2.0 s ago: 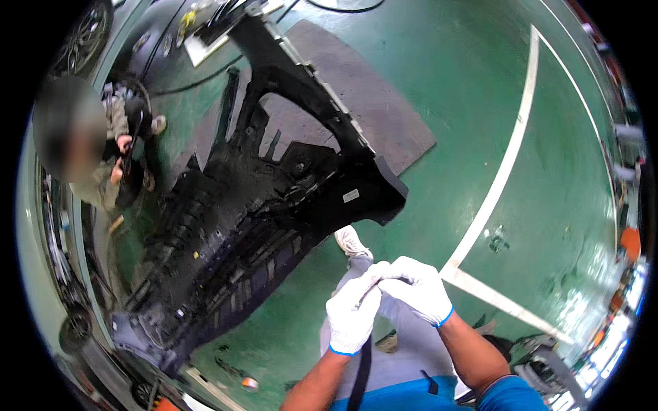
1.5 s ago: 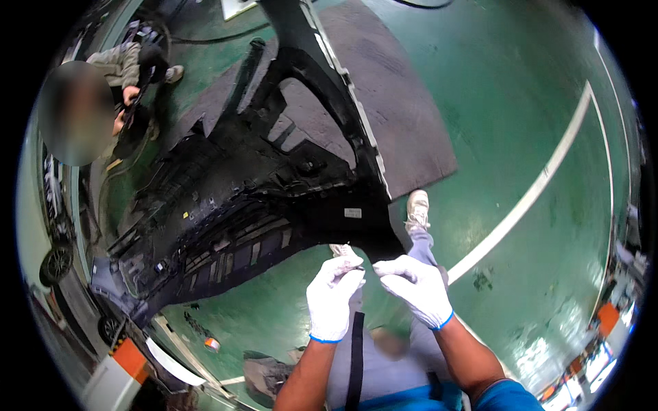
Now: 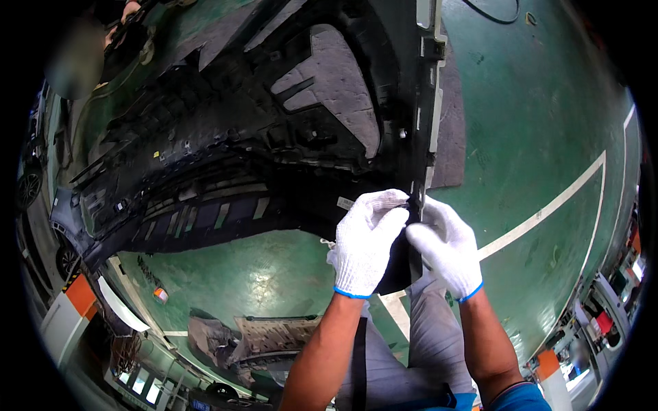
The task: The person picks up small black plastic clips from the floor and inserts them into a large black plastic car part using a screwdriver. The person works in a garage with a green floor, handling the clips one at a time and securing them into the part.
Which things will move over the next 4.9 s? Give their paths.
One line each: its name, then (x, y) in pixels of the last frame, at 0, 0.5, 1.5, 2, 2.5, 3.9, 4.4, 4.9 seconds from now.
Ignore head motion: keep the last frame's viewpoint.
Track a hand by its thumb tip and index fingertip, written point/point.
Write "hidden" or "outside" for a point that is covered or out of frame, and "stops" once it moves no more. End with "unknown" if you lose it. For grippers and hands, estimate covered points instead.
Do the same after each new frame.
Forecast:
small black plastic clip: (407, 204) (409, 212) (412, 216) (414, 217) (414, 217) hidden hidden hidden
left hand: (401, 211)/(396, 193) (402, 216)/(399, 202) (408, 225)/(401, 210) (410, 225)/(404, 212) (414, 227)/(403, 210) (419, 234)/(410, 203) (420, 230)/(410, 205) (410, 228)/(405, 200)
right hand: (408, 232)/(417, 199) (397, 242)/(423, 211) (396, 245)/(421, 209) (395, 247)/(419, 211) stops

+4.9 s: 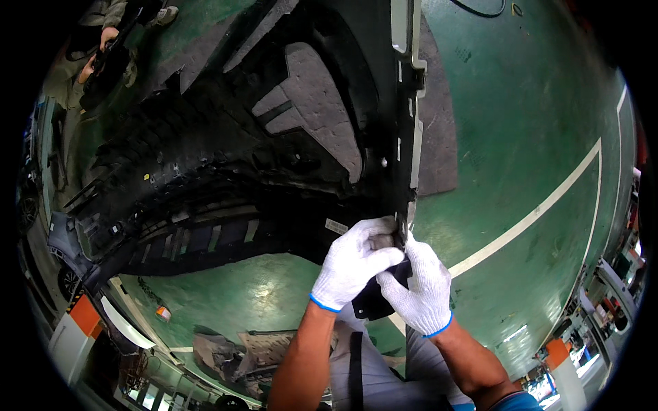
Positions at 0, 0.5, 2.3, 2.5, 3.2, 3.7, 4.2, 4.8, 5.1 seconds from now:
large black plastic car bumper: (221, 162) (218, 163) (215, 145) stops
green-handled screwdriver: hidden hidden (146, 272) (146, 272) (146, 272) (151, 273) (148, 304) (153, 335) (163, 350)
left hand: (397, 255)/(393, 223) (409, 254)/(393, 222) (290, 381)/(289, 376) (238, 375)/(241, 371) (169, 322)/(174, 322) (156, 269)/(160, 271) (158, 306)/(156, 307) (164, 334)/(161, 325) (180, 339)/(174, 314)
right hand: (385, 277)/(403, 232) (383, 276)/(404, 230) (400, 284)/(415, 284) (333, 301)/(345, 299) (203, 307)/(206, 309) (241, 378)/(244, 381) (239, 388)/(242, 389) (255, 364)/(261, 362) (241, 355)/(251, 345)

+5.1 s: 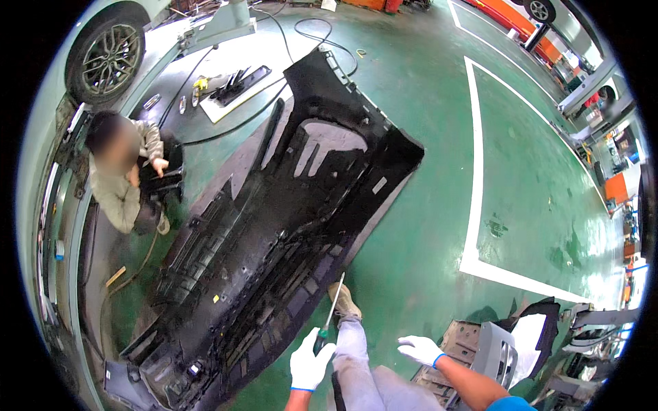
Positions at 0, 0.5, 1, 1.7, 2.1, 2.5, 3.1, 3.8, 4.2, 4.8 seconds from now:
large black plastic car bumper: (262, 257) (262, 257) (262, 257) (262, 257) (262, 257) (262, 257) (323, 148) (327, 147) (325, 148) hidden
green-handled screwdriver: (326, 325) (375, 154) (390, 136) (385, 134) (384, 132) (373, 146) (385, 135) (387, 132) stops
left hand: (334, 346)/(314, 331) (373, 199)/(358, 188) (385, 180)/(368, 172) (382, 180)/(367, 174) (382, 178)/(367, 171) (373, 187)/(355, 182) (384, 183)/(364, 176) (385, 179)/(367, 172) stops
right hand: (400, 350)/(401, 341) (397, 289)/(395, 282) (415, 241)/(410, 239) (408, 198)/(401, 193) (438, 85)/(428, 77) (369, 136)/(367, 128) (405, 156)/(403, 146) stops

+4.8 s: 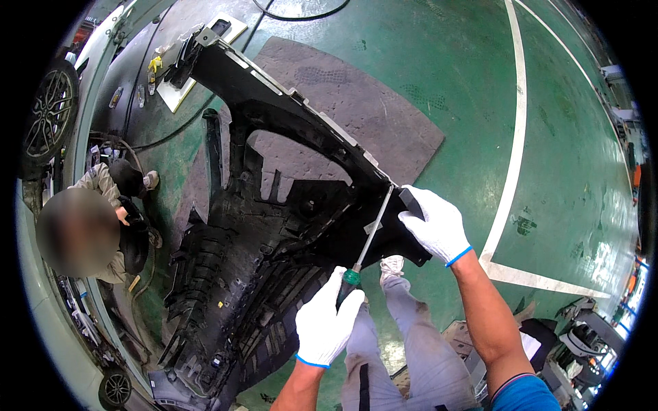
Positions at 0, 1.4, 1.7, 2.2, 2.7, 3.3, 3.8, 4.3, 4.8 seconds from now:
green-handled screwdriver: (357, 267) (357, 262) (335, 264) (326, 291) (339, 302) (366, 269) (368, 267) (368, 254) (349, 244)
left hand: (360, 294)/(338, 272) (355, 293)/(333, 269) (341, 285)/(318, 264) (332, 316)/(311, 300) (343, 326)/(325, 311) (367, 300)/(346, 279) (369, 296)/(349, 274) (378, 257)/(367, 269) (359, 243)/(340, 260)

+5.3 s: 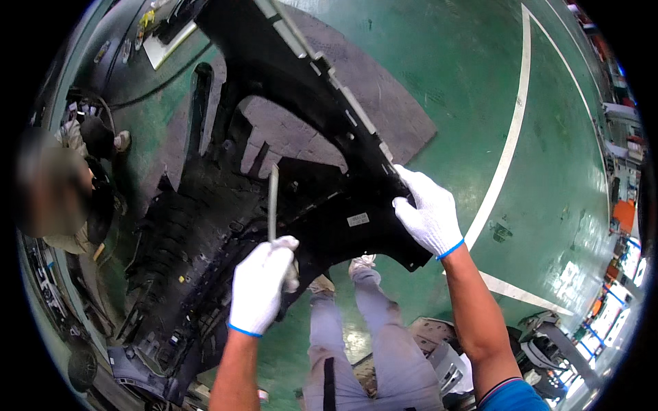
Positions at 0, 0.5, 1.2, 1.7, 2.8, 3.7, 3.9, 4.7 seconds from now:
green-handled screwdriver: (272, 236) (371, 242) (397, 230) (391, 231) (391, 282) (373, 292) (395, 294) (397, 289)
left hand: (284, 248)/(291, 242) (375, 252)/(374, 235) (397, 239)/(399, 224) (394, 233)/(402, 228) (399, 224)/(409, 233) (378, 246)/(393, 249) (404, 244)/(417, 251) (404, 236)/(416, 248)
right hand: (402, 199)/(397, 167) (403, 208)/(401, 169) (409, 215)/(403, 169) (406, 216)/(399, 170) (414, 209)/(399, 167) (421, 217)/(407, 177) (418, 219)/(403, 178) (419, 222)/(406, 181)

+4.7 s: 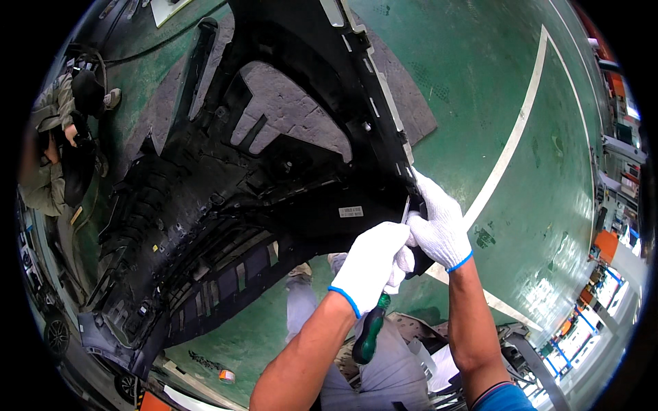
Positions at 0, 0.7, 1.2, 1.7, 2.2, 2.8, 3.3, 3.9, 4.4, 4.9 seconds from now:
large black plastic car bumper: (226, 209) (226, 207) (226, 206) (228, 205) (232, 201) (236, 204) (237, 204) (232, 203) (250, 197) (228, 202)
green-handled screwdriver: (388, 286) (391, 286) (389, 286) (389, 287) (400, 286) (386, 214) (391, 210) (395, 197) (336, 231) (386, 197)
left hand: (401, 228)/(412, 243) (403, 227)/(414, 241) (404, 226)/(413, 241) (405, 223)/(411, 238) (404, 219)/(412, 232) (386, 241)/(391, 233) (388, 229)/(391, 228) (396, 203)/(387, 231) (340, 233)/(346, 245) (386, 213)/(382, 209)
right hand: (416, 215)/(408, 169) (416, 213)/(408, 169) (412, 214)/(408, 168) (414, 214)/(407, 168) (412, 212)/(405, 165) (413, 208)/(404, 162) (412, 208)/(404, 161) (416, 206)/(405, 162) (403, 191)/(392, 140) (403, 191)/(394, 139)

